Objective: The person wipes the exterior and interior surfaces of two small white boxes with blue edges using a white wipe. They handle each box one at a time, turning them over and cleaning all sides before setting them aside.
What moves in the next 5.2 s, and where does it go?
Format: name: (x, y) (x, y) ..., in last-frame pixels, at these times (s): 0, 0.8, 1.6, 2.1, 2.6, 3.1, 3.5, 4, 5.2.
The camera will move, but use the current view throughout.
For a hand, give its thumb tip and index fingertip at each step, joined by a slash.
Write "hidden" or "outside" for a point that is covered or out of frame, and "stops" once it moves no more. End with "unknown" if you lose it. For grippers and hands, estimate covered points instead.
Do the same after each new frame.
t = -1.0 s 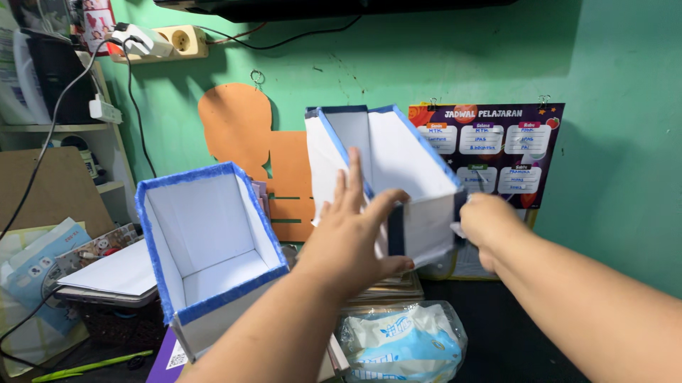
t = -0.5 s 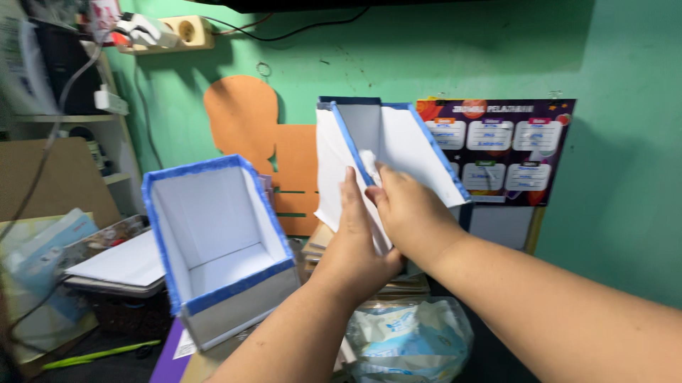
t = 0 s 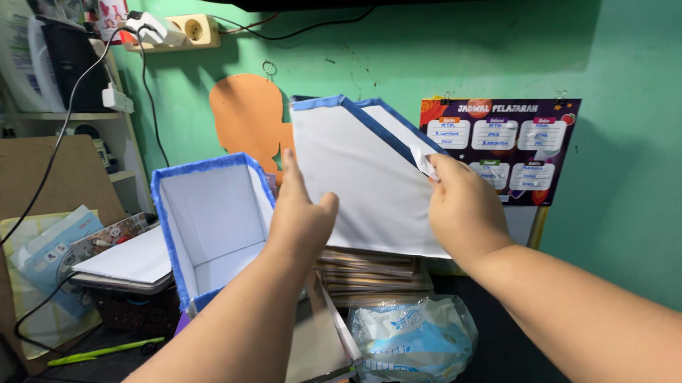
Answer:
white file box with dark blue edges: (373, 179) (387, 178) (369, 183) (364, 183) (361, 182) (367, 181) stops
crumpled white wipe: (427, 164) (437, 124) (344, 177) (332, 151) (347, 149) (342, 152) (330, 196) (331, 189) (328, 208)
left hand: (332, 194)/(282, 144) (339, 167)/(304, 141) (335, 178)/(323, 168) (330, 153)/(317, 150) (374, 164)/(338, 136) (372, 166)/(332, 144) (360, 190)/(319, 186) (358, 185)/(316, 175) (356, 199)/(315, 199)
right hand: (438, 181)/(433, 165) (445, 137)/(451, 122) (390, 165)/(401, 186) (385, 168)/(396, 186) (389, 166)/(394, 181) (397, 163)/(390, 181) (396, 162)/(392, 180) (397, 162)/(392, 182) (403, 162)/(395, 176)

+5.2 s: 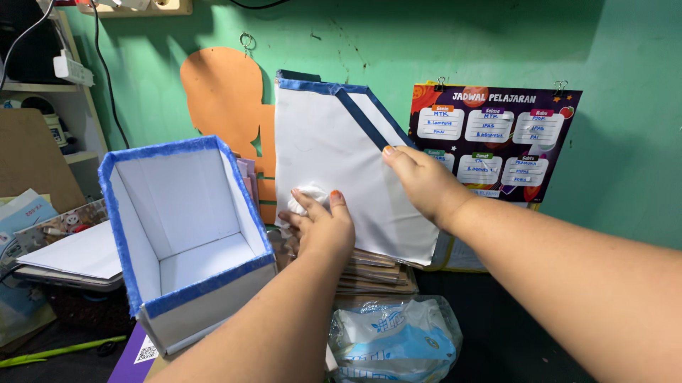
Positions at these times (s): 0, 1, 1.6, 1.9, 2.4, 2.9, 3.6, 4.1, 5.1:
crumpled white wipe: (307, 201) (340, 144) (342, 151) (315, 125) (325, 144) (333, 149) (330, 191) (330, 204) (369, 214)
left hand: (338, 191)/(292, 191) (366, 167)/(336, 124) (376, 181)/(349, 132) (356, 148)/(323, 105) (357, 175)/(332, 124) (363, 186)/(340, 132) (364, 207)/(326, 168) (361, 203)/(313, 189) (407, 226)/(355, 204)
right hand: (390, 152)/(381, 167) (396, 151)/(393, 174) (396, 151)/(389, 173) (393, 154)/(387, 172) (369, 200)/(392, 180) (372, 225)/(397, 159) (377, 210)/(398, 155) (386, 166)/(397, 176) (389, 159)/(390, 169)

